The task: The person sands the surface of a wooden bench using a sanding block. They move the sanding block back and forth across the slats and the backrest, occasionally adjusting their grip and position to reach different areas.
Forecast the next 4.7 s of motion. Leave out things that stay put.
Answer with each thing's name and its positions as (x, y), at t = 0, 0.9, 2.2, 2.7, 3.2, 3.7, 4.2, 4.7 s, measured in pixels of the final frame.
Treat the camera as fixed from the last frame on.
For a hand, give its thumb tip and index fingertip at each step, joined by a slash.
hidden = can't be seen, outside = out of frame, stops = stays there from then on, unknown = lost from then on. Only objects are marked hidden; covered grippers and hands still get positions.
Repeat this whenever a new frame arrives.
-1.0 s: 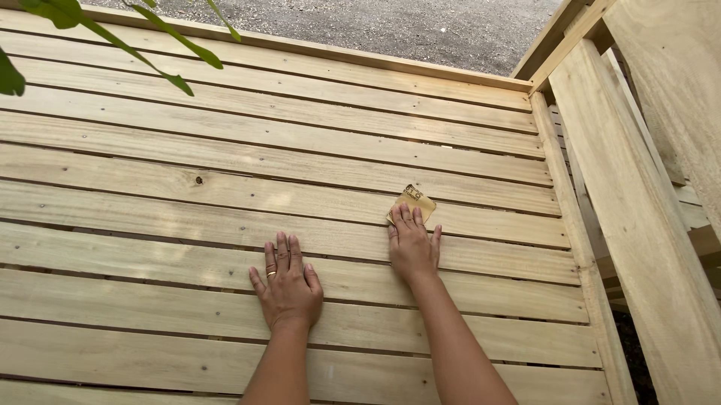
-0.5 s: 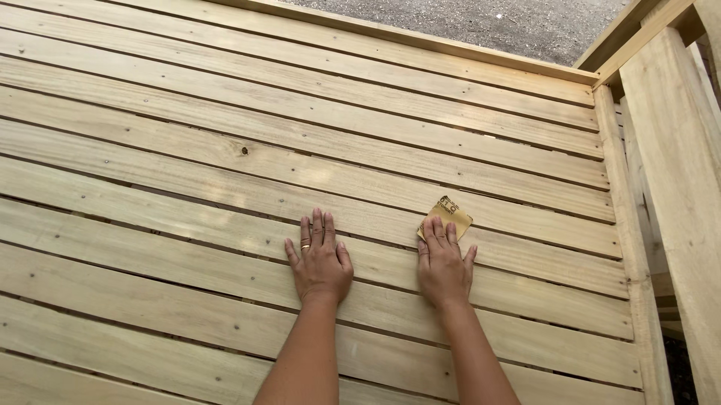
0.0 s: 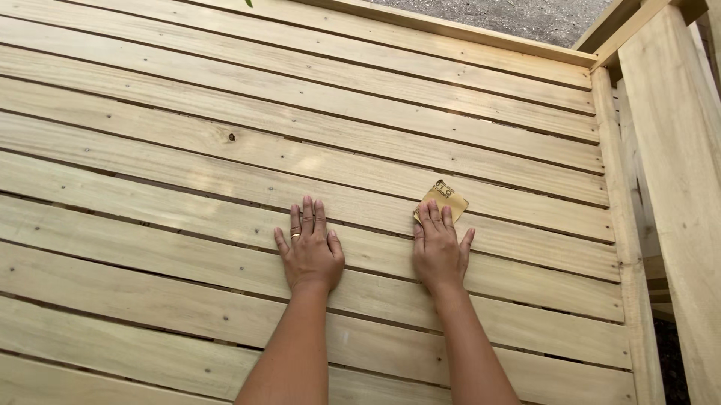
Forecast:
yellow and black sandpaper piece: (440, 206) (497, 201) (501, 213) (488, 194) (494, 193) (490, 196) (461, 223) (481, 217)
right hand: (419, 227)/(425, 206) (474, 217)/(482, 200) (508, 216)/(517, 196) (479, 191)/(479, 186) (489, 189)/(483, 183) (486, 214)/(483, 192) (485, 222)/(477, 213) (494, 223)/(481, 213)

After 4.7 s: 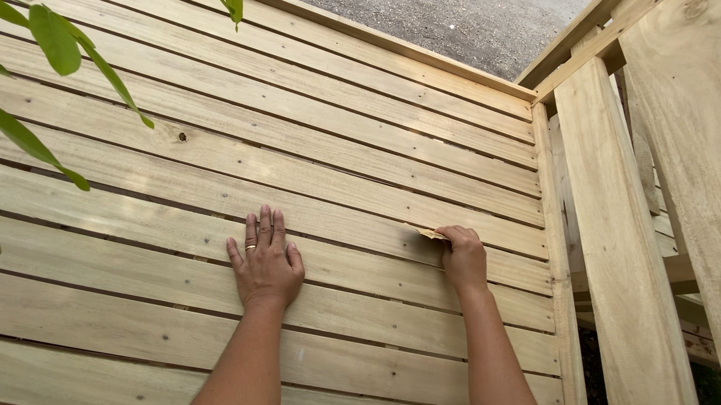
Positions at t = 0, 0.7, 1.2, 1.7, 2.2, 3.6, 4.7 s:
yellow and black sandpaper piece: (429, 233) (432, 229) (423, 230) (368, 216) (369, 213) (359, 215) (358, 207)
right hand: (441, 240)/(430, 229) (438, 231)/(432, 225) (444, 240)/(435, 231) (396, 224)/(384, 216) (391, 218)/(381, 209) (375, 223)/(371, 216) (373, 219)/(371, 216)

